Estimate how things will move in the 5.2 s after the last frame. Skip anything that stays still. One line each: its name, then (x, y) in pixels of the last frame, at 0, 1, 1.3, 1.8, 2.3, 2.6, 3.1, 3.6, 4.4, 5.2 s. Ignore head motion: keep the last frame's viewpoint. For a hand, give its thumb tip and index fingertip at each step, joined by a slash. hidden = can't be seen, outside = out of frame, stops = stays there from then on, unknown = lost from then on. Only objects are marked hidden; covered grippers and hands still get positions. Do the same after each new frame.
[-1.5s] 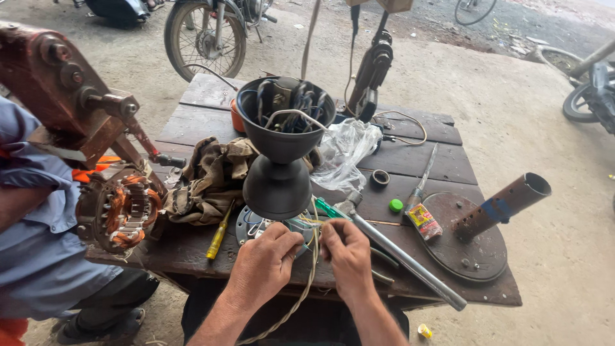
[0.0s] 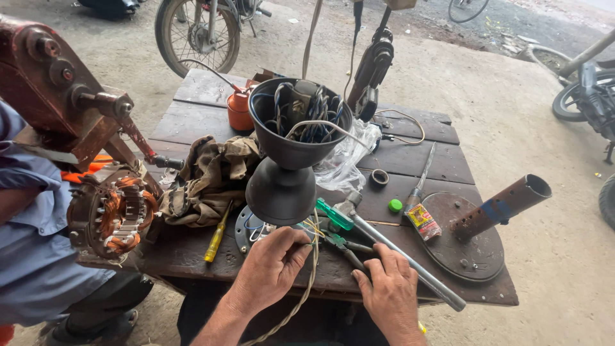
dark-handled pliers: (353, 254) (349, 257) (359, 261) (336, 250) (327, 247) (326, 249) (328, 249) (327, 247) (331, 252) (323, 257)
left hand: (311, 249)/(308, 246) (314, 230)/(317, 226) (315, 230)/(317, 228) (314, 228)/(313, 229) (314, 233)/(314, 227) (313, 232)/(313, 229) (315, 238)/(311, 226) (312, 236)/(304, 239) (307, 238)/(309, 223) (318, 250)/(309, 213)
right hand: (355, 273)/(367, 263) (345, 277)/(341, 266) (341, 289)/(349, 247) (330, 268)/(319, 258) (317, 271)/(319, 261) (317, 273)/(319, 265) (317, 273)/(324, 270) (319, 268)/(323, 265) (324, 277)/(321, 256) (314, 278)/(319, 279)

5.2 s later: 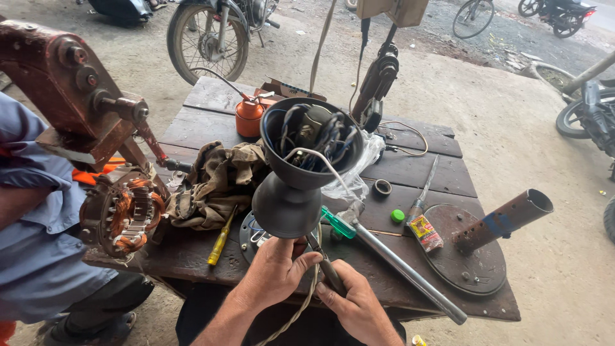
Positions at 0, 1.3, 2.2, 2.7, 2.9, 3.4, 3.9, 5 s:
black ceiling fan motor assembly with canopies: (289, 195) (283, 185) (283, 185) (283, 183) (283, 183) (284, 185) (287, 187) (290, 190)
dark-handled pliers: (324, 264) (332, 253) (358, 291) (378, 274) stops
left hand: (319, 257)/(312, 220) (314, 241)/(306, 211) (307, 254)/(306, 233) (307, 247)/(309, 236) (304, 247)/(308, 238) (303, 249)/(306, 242) (305, 252)/(308, 246) (299, 259)/(310, 251)
right hand: (315, 285)/(320, 287) (324, 274)/(320, 266) (349, 308)/(353, 302) (326, 258)/(327, 240) (318, 249)/(313, 232) (321, 239)/(312, 240) (323, 251)/(323, 249) (309, 262)/(312, 254)

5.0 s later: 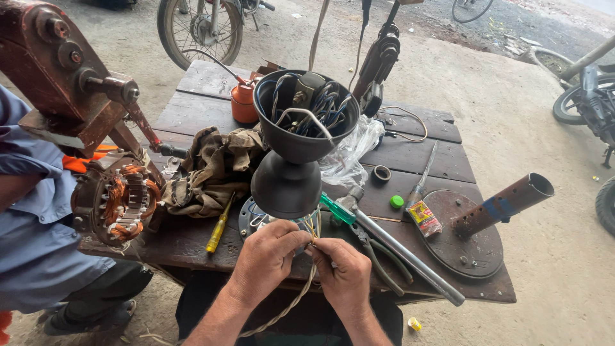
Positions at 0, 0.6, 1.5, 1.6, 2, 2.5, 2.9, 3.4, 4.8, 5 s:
left hand: (298, 246)/(309, 237) (296, 244)/(306, 234) (301, 244)/(311, 228) (302, 244)/(312, 229) (308, 238)/(310, 227) stops
right hand: (308, 249)/(312, 241) (307, 248)/(310, 241) (320, 235)/(318, 240) (323, 234)/(321, 242) (318, 242)/(320, 239) (318, 236)/(321, 226) (320, 231)/(318, 234) (316, 238)/(321, 223) (320, 240)/(329, 228) (320, 241)/(320, 229)

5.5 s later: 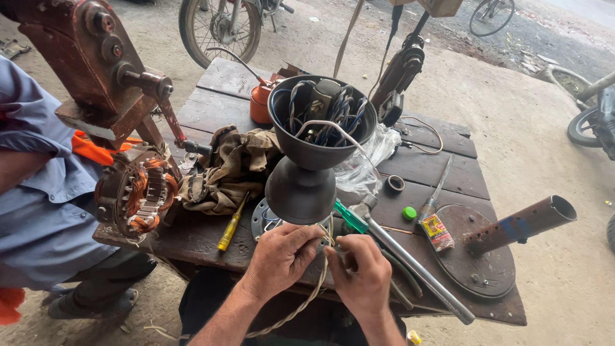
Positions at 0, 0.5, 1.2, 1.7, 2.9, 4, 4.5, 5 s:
twisted cream test cable with two leads: (314, 292) (314, 292) (314, 292) (314, 292) (314, 292) (319, 305) (303, 327) (307, 323)
left hand: (318, 242)/(322, 231) (318, 245)/(322, 233) (311, 251)/(321, 235) (305, 251)/(305, 239) (285, 234)/(272, 222) (251, 329)/(244, 316) unknown
right hand: (327, 250)/(341, 242) (331, 241)/(325, 246) (321, 252)/(317, 258) (312, 252)/(311, 238) (303, 234)/(299, 225) (272, 340)/(275, 328) (296, 326)/(298, 293) (304, 326)/(295, 311)

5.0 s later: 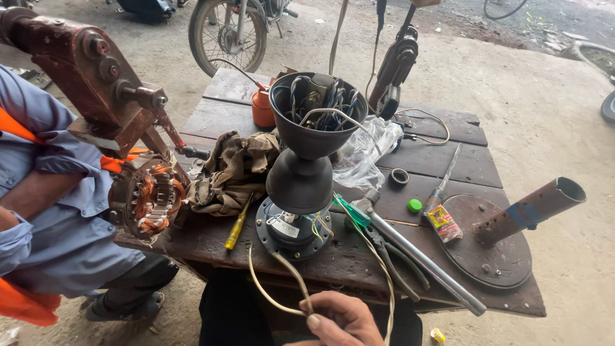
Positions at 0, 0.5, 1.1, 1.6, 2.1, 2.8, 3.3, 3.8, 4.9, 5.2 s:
twisted cream test cable with two leads: (313, 315) (326, 323) (329, 324) (359, 292) (357, 289) (358, 290) (365, 283) (370, 279) (367, 285) (365, 299)
right hand: (313, 319)/(305, 305) (327, 307)/(324, 312) (329, 297)/(327, 311) (360, 261)/(356, 271) (356, 257)/(353, 266) (358, 255)/(353, 266) (361, 255)/(362, 261) (364, 251)/(364, 258) (362, 257)/(362, 265) (360, 271)/(361, 277)

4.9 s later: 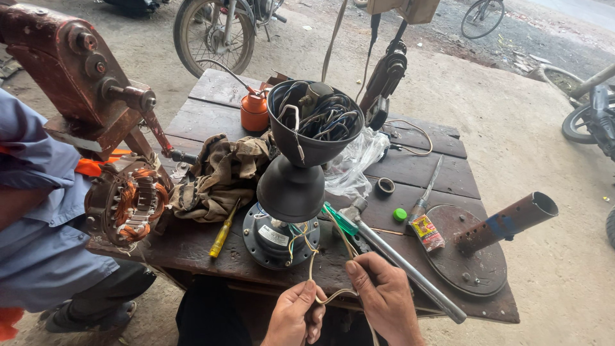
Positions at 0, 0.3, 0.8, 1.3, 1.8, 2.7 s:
twisted cream test cable with two leads: (354, 294) (351, 308) (347, 316) (348, 313) (347, 309) (354, 305)
left hand: (311, 281)/(322, 302) (304, 296)/(314, 316) (291, 313)/(299, 329) (293, 313)/(302, 329) (293, 310)/(303, 326) (304, 303)/(310, 322)
right hand: (349, 266)/(349, 274) (347, 280)/(347, 287) (342, 288)/(341, 294) (344, 283)/(342, 291) (345, 278)/(341, 290) (353, 274)/(347, 284)

